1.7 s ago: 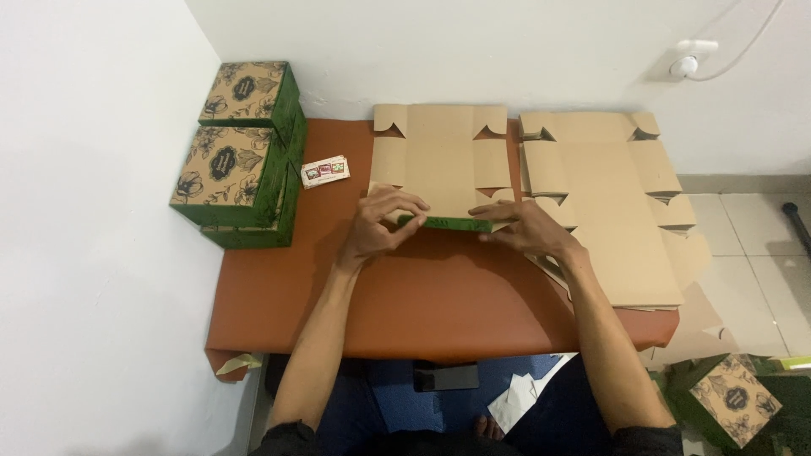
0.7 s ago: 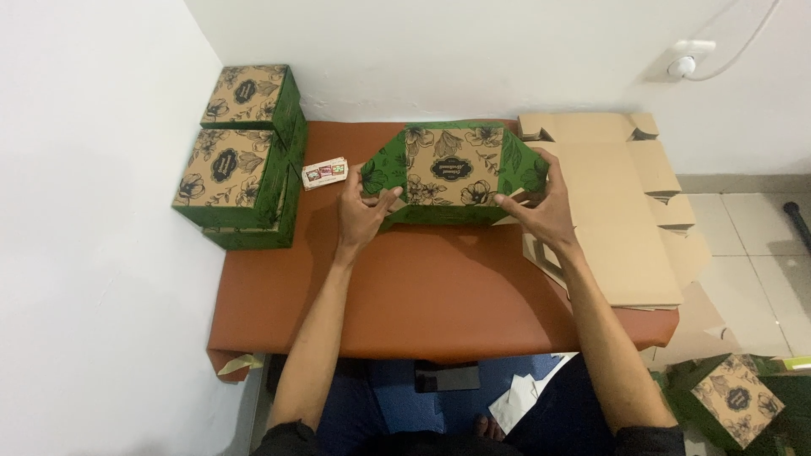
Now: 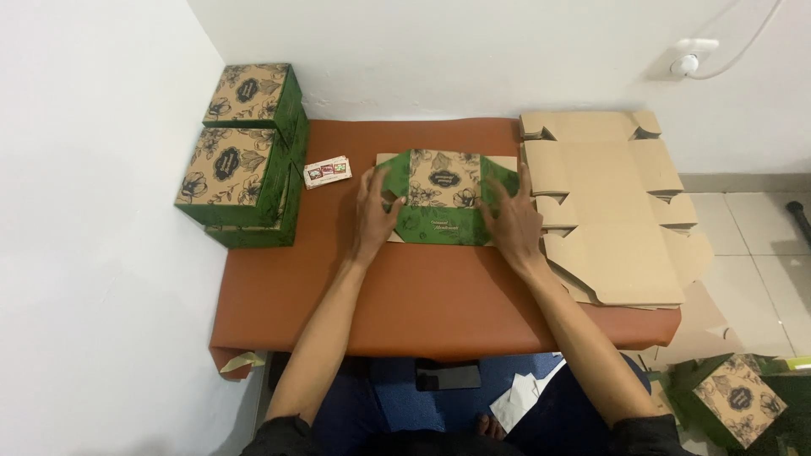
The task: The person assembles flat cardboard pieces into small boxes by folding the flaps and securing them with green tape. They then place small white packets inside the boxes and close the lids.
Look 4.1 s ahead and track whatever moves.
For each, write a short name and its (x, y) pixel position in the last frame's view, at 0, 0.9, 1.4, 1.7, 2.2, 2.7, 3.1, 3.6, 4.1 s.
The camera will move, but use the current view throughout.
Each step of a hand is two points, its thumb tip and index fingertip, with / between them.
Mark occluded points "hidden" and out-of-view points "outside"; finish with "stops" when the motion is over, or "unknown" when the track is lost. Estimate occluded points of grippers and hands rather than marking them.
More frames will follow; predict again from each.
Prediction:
left hand: (404, 199)/(392, 166) (432, 218)/(427, 191) (439, 223)/(425, 190) (439, 222)/(424, 189) (424, 212)/(399, 169) (417, 197)/(391, 152) (413, 186)/(393, 171) (401, 211)/(393, 221) (402, 218)/(421, 219)
right hand: (478, 204)/(487, 181) (449, 224)/(460, 190) (452, 219)/(457, 190) (456, 218)/(458, 189) (465, 208)/(469, 184) (487, 200)/(510, 147) (487, 187)/(513, 147) (467, 209)/(491, 222) (504, 237)/(463, 223)

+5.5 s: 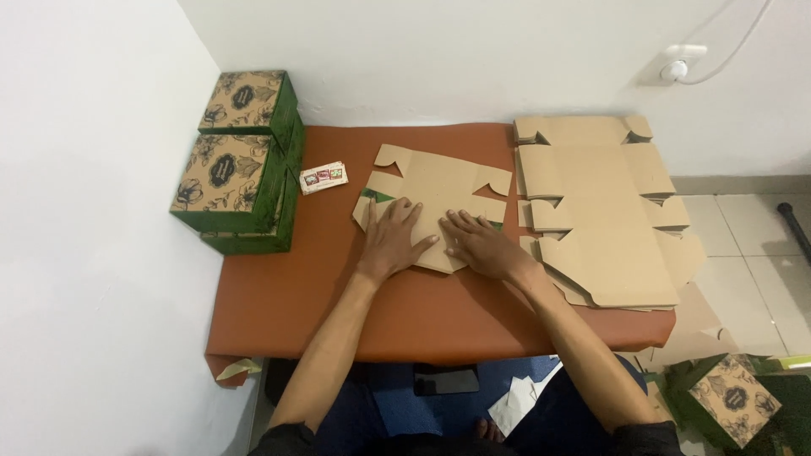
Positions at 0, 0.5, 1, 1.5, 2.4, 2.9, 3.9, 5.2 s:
green and tan floral cardboard box: (435, 204) (426, 220) (434, 244) (434, 232) (436, 215) (437, 211) (435, 199) (426, 196)
left hand: (437, 237)/(421, 207) (432, 231)/(415, 207) (429, 252)/(437, 223) (415, 234)/(439, 228) (434, 241)/(429, 211) (428, 227)/(428, 210) (432, 244)/(423, 241) (435, 236)/(430, 206)
right hand: (445, 249)/(440, 222) (416, 283)/(416, 269) (450, 237)/(443, 229) (455, 254)/(449, 227) (453, 239)/(462, 196) (481, 248)/(475, 221) (463, 239)/(463, 242) (438, 239)/(439, 208)

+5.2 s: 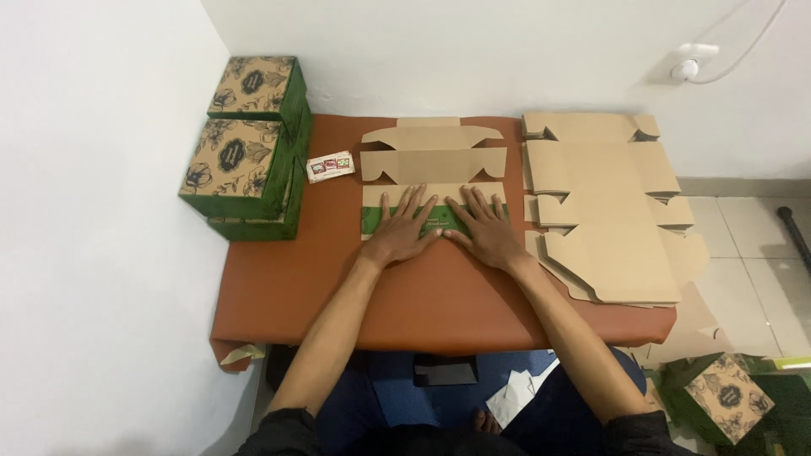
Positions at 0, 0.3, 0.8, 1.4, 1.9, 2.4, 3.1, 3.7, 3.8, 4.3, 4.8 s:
left hand: (442, 228)/(437, 198) (440, 222)/(442, 204) (440, 274)/(442, 243) (416, 248)/(435, 249) (424, 240)/(431, 212) (382, 195)/(370, 221) (430, 238)/(426, 232) (433, 261)/(432, 239) (447, 251)/(445, 231) (406, 246)/(380, 246) (435, 265)/(431, 237)
right hand: (444, 231)/(445, 200) (460, 224)/(459, 202) (493, 247)/(494, 237) (472, 223)/(465, 213) (460, 257)/(455, 235) (463, 255)/(446, 232) (460, 257)/(463, 248) (460, 256)/(460, 245) (459, 249)/(460, 239) (488, 248)/(498, 247) (496, 222)/(496, 205)

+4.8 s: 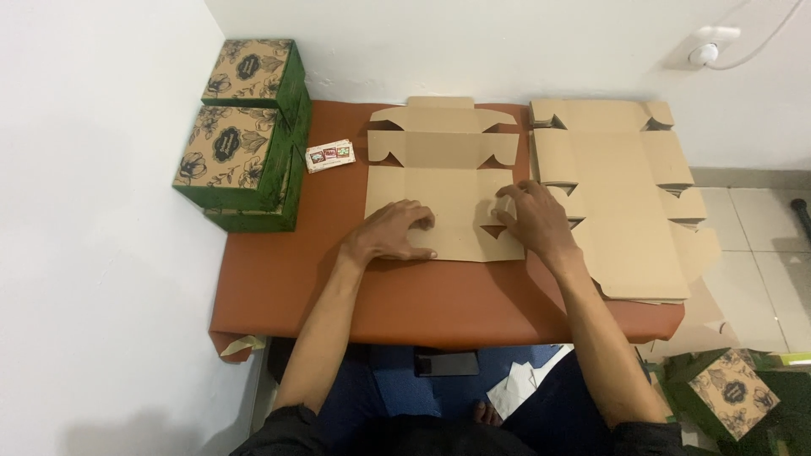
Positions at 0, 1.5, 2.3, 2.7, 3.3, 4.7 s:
green and tan floral cardboard box: (442, 186) (441, 185) (440, 186) (440, 185) (441, 185) (484, 182)
left hand: (435, 259)/(432, 229) (388, 194)/(386, 168) (429, 204)/(434, 182) (429, 209)/(435, 188) (428, 219)/(421, 175) (394, 183)/(387, 151)
right hand: (498, 214)/(498, 196) (452, 212)/(445, 195) (452, 210)/(444, 195) (451, 210)/(441, 196) (451, 211)/(444, 196) (585, 162)/(579, 154)

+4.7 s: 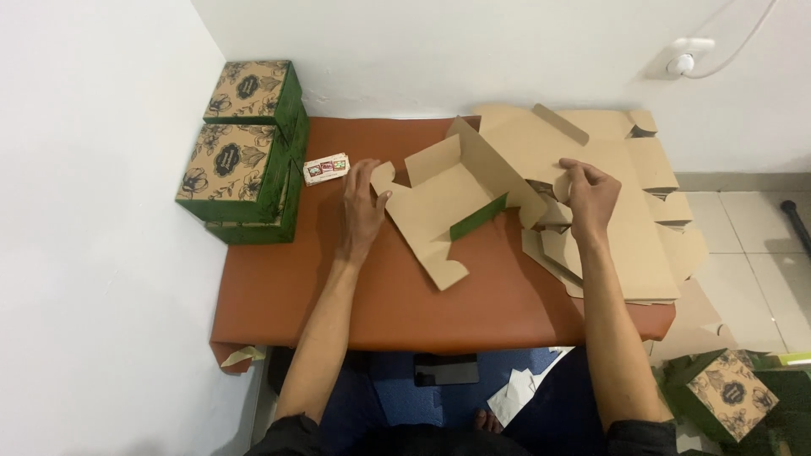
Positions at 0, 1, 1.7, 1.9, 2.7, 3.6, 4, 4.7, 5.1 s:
left hand: (389, 193)/(381, 162) (386, 211)/(398, 195) (391, 252)/(407, 223) (414, 229)/(407, 223) (429, 220)/(427, 207) (439, 221)/(437, 213) stops
right hand: (572, 168)/(566, 160) (461, 225)/(460, 205) (467, 201)/(464, 203) (465, 202)/(460, 205) (457, 207)/(451, 207) (517, 255)/(488, 219) (530, 254)/(491, 215) (469, 217)/(469, 212) (464, 216)/(465, 214)

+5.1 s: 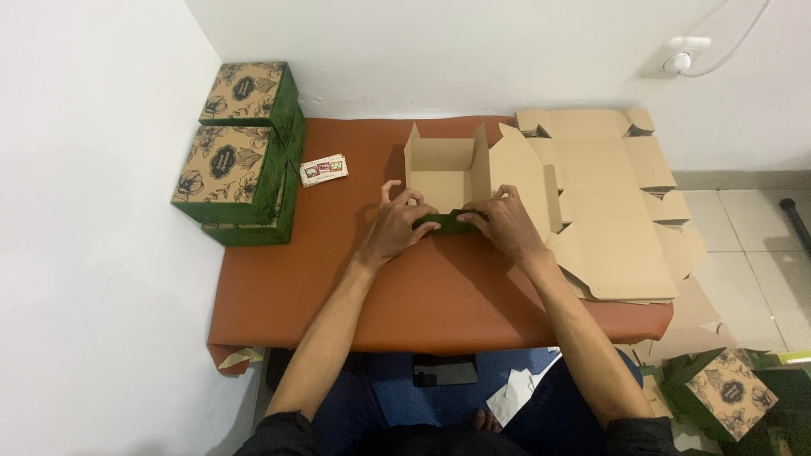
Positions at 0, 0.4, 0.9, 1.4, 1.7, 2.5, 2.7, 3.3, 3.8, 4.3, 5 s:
green and tan floral cardboard box: (461, 184) (460, 184) (457, 182) (449, 185) (446, 191) (447, 222) (440, 216) (435, 200) stops
left hand: (437, 224)/(434, 215) (439, 224)/(435, 217) (434, 223)/(436, 216) (450, 238)/(450, 229) (382, 209)/(401, 203) (441, 274)/(446, 248) (438, 254)/(441, 247) (436, 229)/(445, 216) (437, 232)/(447, 207) (413, 226)/(442, 218) (425, 232)/(421, 231)
right hand: (461, 216)/(462, 214) (456, 225)/(463, 218) (455, 214)/(456, 216) (453, 212)/(465, 215) (494, 202)/(492, 195) (515, 169)/(506, 167) (519, 188)/(491, 176) (473, 230)/(480, 230) (471, 231)/(475, 217) (468, 233)/(476, 222) (468, 241)/(480, 230)

